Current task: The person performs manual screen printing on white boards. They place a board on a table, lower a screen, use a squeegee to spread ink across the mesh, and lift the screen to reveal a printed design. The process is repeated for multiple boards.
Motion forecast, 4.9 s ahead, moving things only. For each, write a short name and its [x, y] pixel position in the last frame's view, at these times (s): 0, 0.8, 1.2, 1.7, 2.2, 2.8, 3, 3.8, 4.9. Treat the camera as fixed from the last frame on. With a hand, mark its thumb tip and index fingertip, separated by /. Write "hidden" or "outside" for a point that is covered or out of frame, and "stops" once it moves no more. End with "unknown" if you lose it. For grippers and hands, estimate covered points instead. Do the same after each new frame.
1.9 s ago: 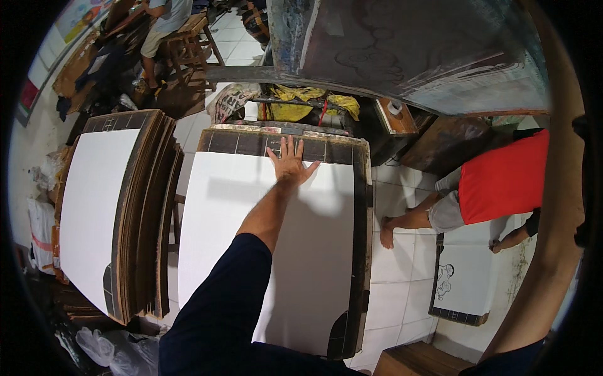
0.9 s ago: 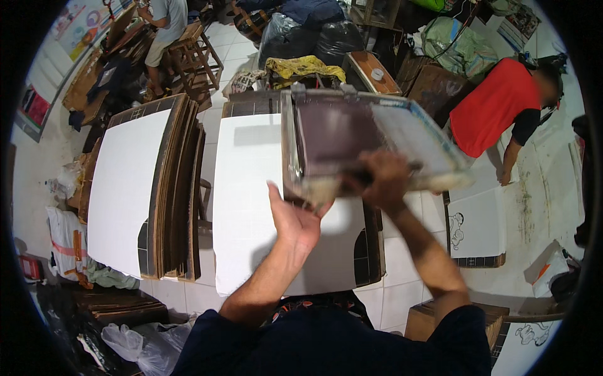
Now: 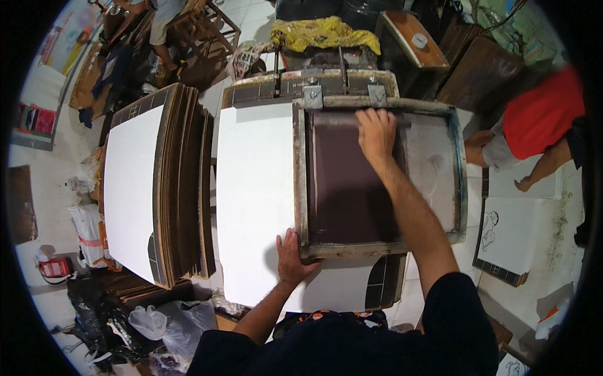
ink-stained squeegee: [363, 121] [355, 174] [365, 118] [364, 142] [371, 208] [365, 221] [365, 186] [355, 114] [363, 233]
left hand: [319, 263]/[294, 233] [316, 257]/[294, 231] [313, 261]/[290, 234] [309, 257]/[288, 232] [312, 250]/[292, 225] [319, 252]/[295, 226] [319, 256]/[295, 229] [319, 264]/[294, 234] [315, 247]/[293, 220]
right hand: [361, 125]/[357, 115] [356, 179]/[351, 172] [364, 122]/[359, 114] [363, 143]/[365, 132] [371, 208]/[375, 201] [365, 228]/[364, 215] [363, 190]/[362, 179] [358, 119]/[353, 110] [362, 235]/[362, 225]

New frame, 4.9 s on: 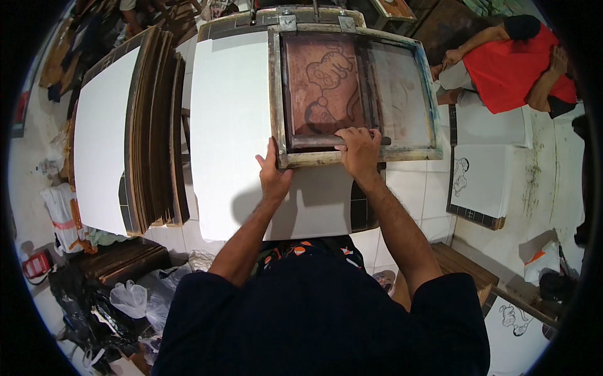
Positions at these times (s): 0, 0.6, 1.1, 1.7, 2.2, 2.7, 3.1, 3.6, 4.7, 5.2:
wooden screen printing frame: [356, 94] [354, 92] [354, 93] [372, 69] outside outside outside outside outside outside
ink-stained squeegee: [341, 142] [340, 114] [331, 58] [377, 118] outside outside outside outside hidden hidden
white board with dark border: [108, 136] [108, 136] [108, 136] [108, 136] [108, 136] [108, 143] [116, 154] [174, 148] [287, 129] [285, 120]
left hand: [291, 168]/[268, 138] [293, 172]/[263, 140] [292, 175]/[262, 145] [301, 147]/[242, 98] [136, 185]/[131, 179] [143, 217]/[132, 204] [185, 213]/[183, 193] [146, 252]/[151, 259] [221, 220]/[200, 219] [218, 208]/[195, 211]
right hand: [340, 145]/[339, 133] [338, 116]/[338, 104] [332, 63]/[330, 54] [347, 124]/[370, 101] outside unknown

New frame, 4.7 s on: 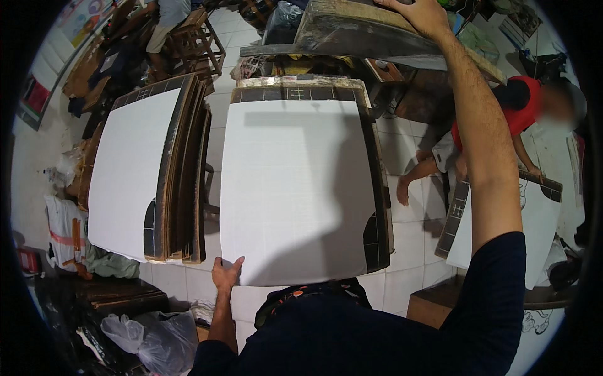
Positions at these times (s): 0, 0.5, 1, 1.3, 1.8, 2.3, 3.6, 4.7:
wooden screen printing frame: [386, 36] [387, 26] [393, 93] [368, 145] [361, 151] stops
ink-stained squeegee: hidden hidden [398, 79] [357, 182] [362, 142] [364, 130] [344, 116] [354, 178]
left hand: [242, 259]/[219, 259] [239, 249]/[214, 251] [301, 156]/[299, 141] [290, 194]/[309, 195] [313, 223]/[293, 195] [313, 229]/[293, 200] [315, 230]/[295, 202] [315, 221]/[296, 193]
right hand: outside/[400, 3] outside [373, 86]/[394, 66] [344, 190]/[354, 178] [360, 144]/[369, 140] [362, 125]/[373, 128] [345, 121]/[339, 109] [348, 181]/[349, 173]

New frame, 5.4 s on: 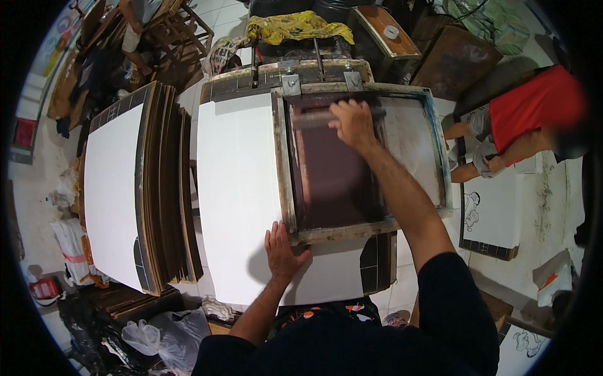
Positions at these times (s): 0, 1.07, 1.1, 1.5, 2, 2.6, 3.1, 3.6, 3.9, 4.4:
wooden screen printing frame: [363, 162] [363, 162] [363, 162] [363, 162] [366, 159] [366, 160] [368, 156] [393, 87] [391, 25] [382, 12]
ink-stained squeegee: [339, 117] [344, 174] [346, 184] [351, 217] [350, 208] [329, 90] [351, 229] [402, 82] outside outside
left hand: [306, 250]/[281, 224] [307, 251]/[282, 226] [307, 249]/[282, 224] [306, 240]/[280, 215] [307, 240]/[277, 214] [303, 247]/[276, 221] [305, 243]/[277, 216] [263, 211]/[206, 163] [159, 266]/[151, 258] [167, 272]/[155, 260]
right hand: [333, 123]/[334, 113] [344, 175]/[339, 165] [345, 188]/[341, 178] [352, 223]/[346, 215] [348, 212]/[346, 200] [328, 97]/[325, 86] [355, 239]/[349, 225] [397, 101]/[440, 65] outside outside

